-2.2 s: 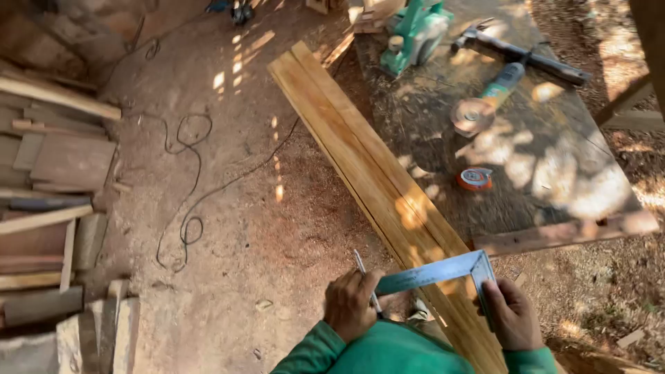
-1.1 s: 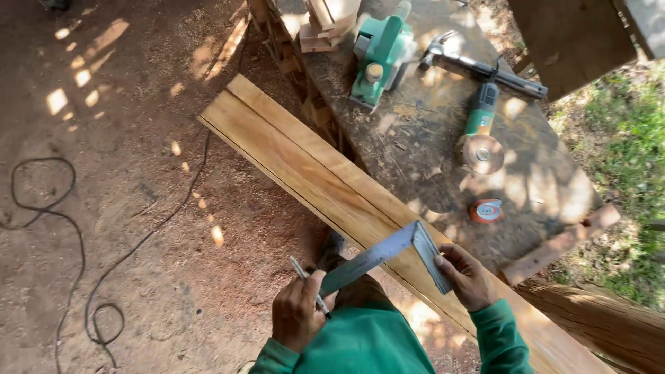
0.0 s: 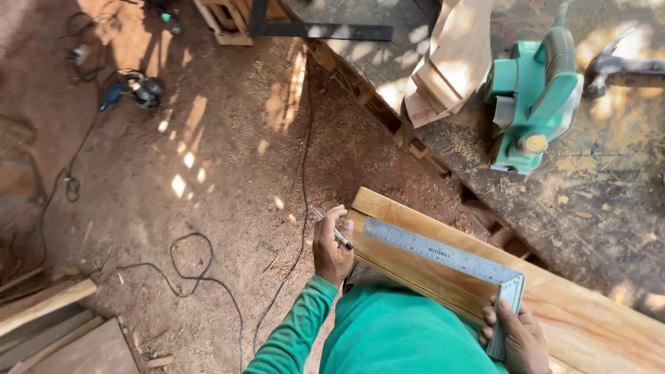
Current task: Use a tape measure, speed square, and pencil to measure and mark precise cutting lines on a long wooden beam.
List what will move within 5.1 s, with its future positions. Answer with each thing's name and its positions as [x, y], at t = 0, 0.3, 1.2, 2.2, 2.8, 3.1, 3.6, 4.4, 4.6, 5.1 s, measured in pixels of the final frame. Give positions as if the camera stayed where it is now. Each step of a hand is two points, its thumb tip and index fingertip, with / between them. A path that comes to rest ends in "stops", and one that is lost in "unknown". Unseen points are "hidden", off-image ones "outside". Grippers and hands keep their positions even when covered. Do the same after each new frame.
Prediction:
metal try square: [462, 262] [443, 234] [430, 213] [430, 222] [422, 222] [432, 216] [437, 214] stops
silver and black marking pen: [332, 229] [337, 222] [339, 224] [337, 189] [350, 189] [358, 199] [359, 199] [358, 196] [357, 196] [350, 192]
left hand: [349, 223]/[346, 213] [354, 222]/[355, 209] [356, 224]/[357, 209] [351, 190]/[354, 186] [367, 194]/[366, 192] [370, 204]/[369, 204] [371, 204]/[369, 204] [371, 201]/[369, 202] [371, 201]/[368, 202] [368, 195]/[370, 194]
right hand: [506, 303]/[494, 300] [483, 295]/[479, 299] [486, 284]/[483, 286] [484, 286]/[481, 293] [488, 292]/[487, 296] [488, 286]/[485, 292] [486, 283]/[484, 288] [486, 280]/[484, 283] [485, 281]/[483, 283] [481, 276]/[481, 286]

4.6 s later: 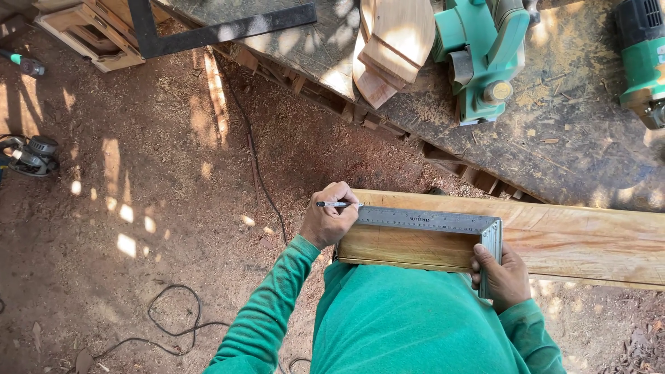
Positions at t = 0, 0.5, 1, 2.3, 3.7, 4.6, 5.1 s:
metal try square: [447, 221] [443, 221] [550, 181] [561, 129] stops
silver and black marking pen: [338, 205] [329, 202] [301, 220] [433, 264] [390, 261] stops
orange tape measure with yellow blade: hidden hidden [649, 156] hidden [566, 245] [557, 244] [551, 244]
left hand: [354, 206]/[351, 207] [349, 200]/[351, 198] [313, 207]/[314, 195] [445, 252]/[440, 253] [376, 248]/[376, 223] stops
right hand: [481, 247]/[478, 248] [476, 243]/[479, 253] [580, 229]/[556, 223] [554, 239]/[556, 212] [550, 244]/[550, 248] [542, 241]/[545, 241] [535, 240]/[539, 242]

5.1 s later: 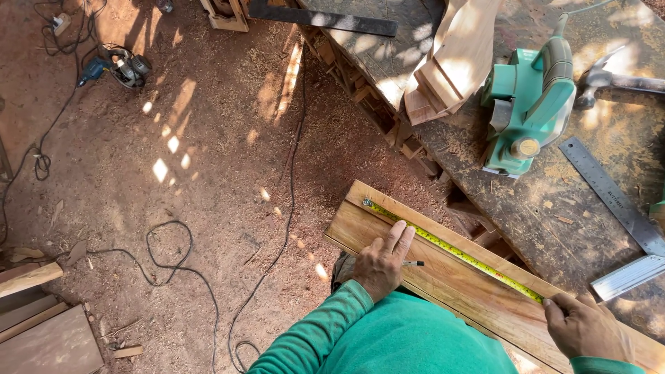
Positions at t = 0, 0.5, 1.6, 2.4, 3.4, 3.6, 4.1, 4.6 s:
orange tape measure with yellow blade: [564, 312] [565, 310] [544, 298] [540, 293] [532, 291] [531, 293] stops
left hand: [398, 251]/[409, 226] [398, 251]/[409, 226] [393, 248]/[410, 219] [395, 253]/[427, 233] [396, 253]/[423, 226] stops
right hand: [549, 302]/[551, 307] [550, 301]/[552, 306] [535, 289]/[537, 294] [532, 284]/[533, 288] [525, 281]/[525, 284] [526, 284]/[524, 286] [526, 284]/[526, 285] [522, 285]/[521, 288]

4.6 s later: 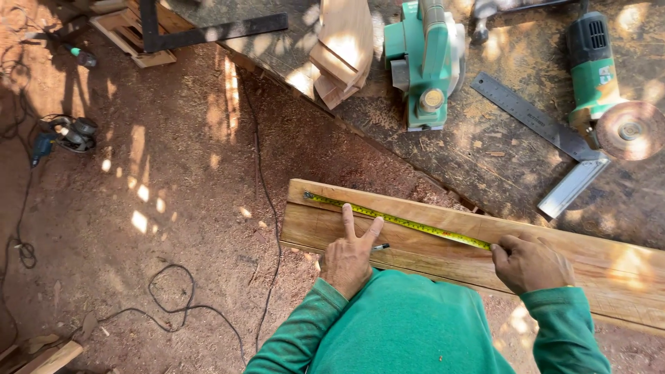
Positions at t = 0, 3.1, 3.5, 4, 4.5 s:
silver and black marking pen: [377, 247] hidden outside outside outside
orange tape measure with yellow blade: [507, 250] outside outside outside outside
right hand: [498, 244]/[503, 247] outside outside outside outside

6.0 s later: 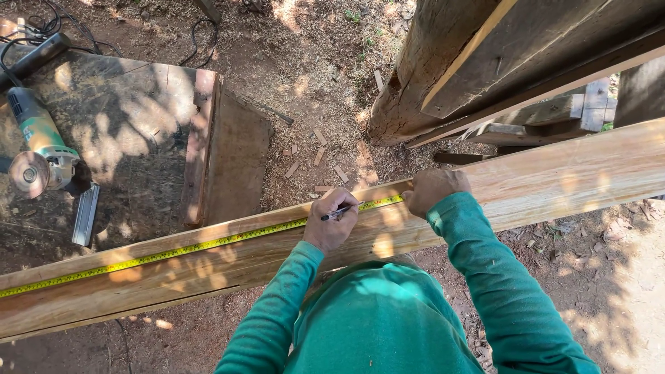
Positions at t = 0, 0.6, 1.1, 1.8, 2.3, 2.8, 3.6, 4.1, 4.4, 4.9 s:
silver and black marking pen: [340, 212] [340, 212] [339, 210] [321, 237] [320, 235] [323, 237] [322, 234] [357, 238] [359, 232] [354, 222]
orange tape measure with yellow blade: [419, 194] [418, 195] [418, 194] [418, 195] [416, 194] [423, 195] [469, 192] [402, 230] [417, 219] [441, 201]
left hand: [355, 209]/[357, 205] [355, 210]/[357, 207] [354, 207]/[355, 205] [332, 230]/[333, 217] [333, 229]/[332, 216] [334, 229]/[333, 217] [335, 229]/[332, 217] [373, 238]/[371, 226] [372, 229]/[371, 222] [368, 212]/[364, 207]
right hand: [408, 195]/[423, 196] [407, 195]/[422, 196] [408, 195]/[422, 197] [407, 196]/[421, 198] [406, 196]/[420, 196] [411, 199]/[417, 195] [450, 194]/[461, 196] [382, 231]/[398, 230] [396, 223]/[412, 225] [423, 202]/[438, 202]

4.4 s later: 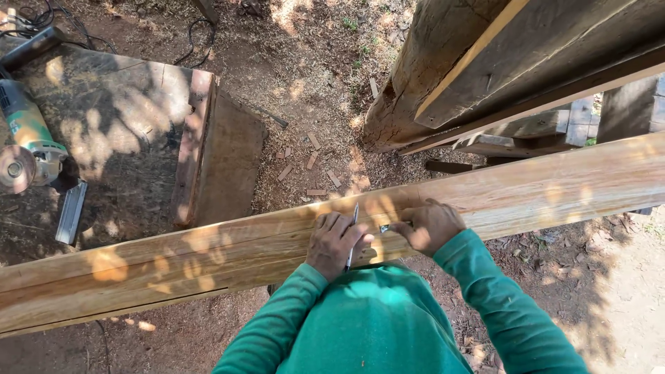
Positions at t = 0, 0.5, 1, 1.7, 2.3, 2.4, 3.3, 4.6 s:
silver and black marking pen: [353, 236] [349, 226] [347, 222] [343, 223] [365, 209] [366, 209] [353, 207] [278, 265]
orange tape measure with yellow blade: [412, 225] [436, 208] [447, 198] [447, 199] [445, 201] [444, 200] [444, 202] [300, 260]
left hand: [367, 234]/[366, 226] [363, 217]/[360, 211] [363, 218]/[359, 208] [362, 220]/[356, 211] [379, 208]/[379, 204] [380, 210]/[381, 206] [368, 200]/[369, 196] [303, 285]/[285, 259]
right hand: [391, 228]/[406, 231] [419, 208]/[433, 209] [432, 199]/[450, 199] [433, 200]/[448, 200] [432, 201]/[447, 202] [432, 201]/[447, 202] [432, 201]/[446, 203] [304, 234]/[298, 216]

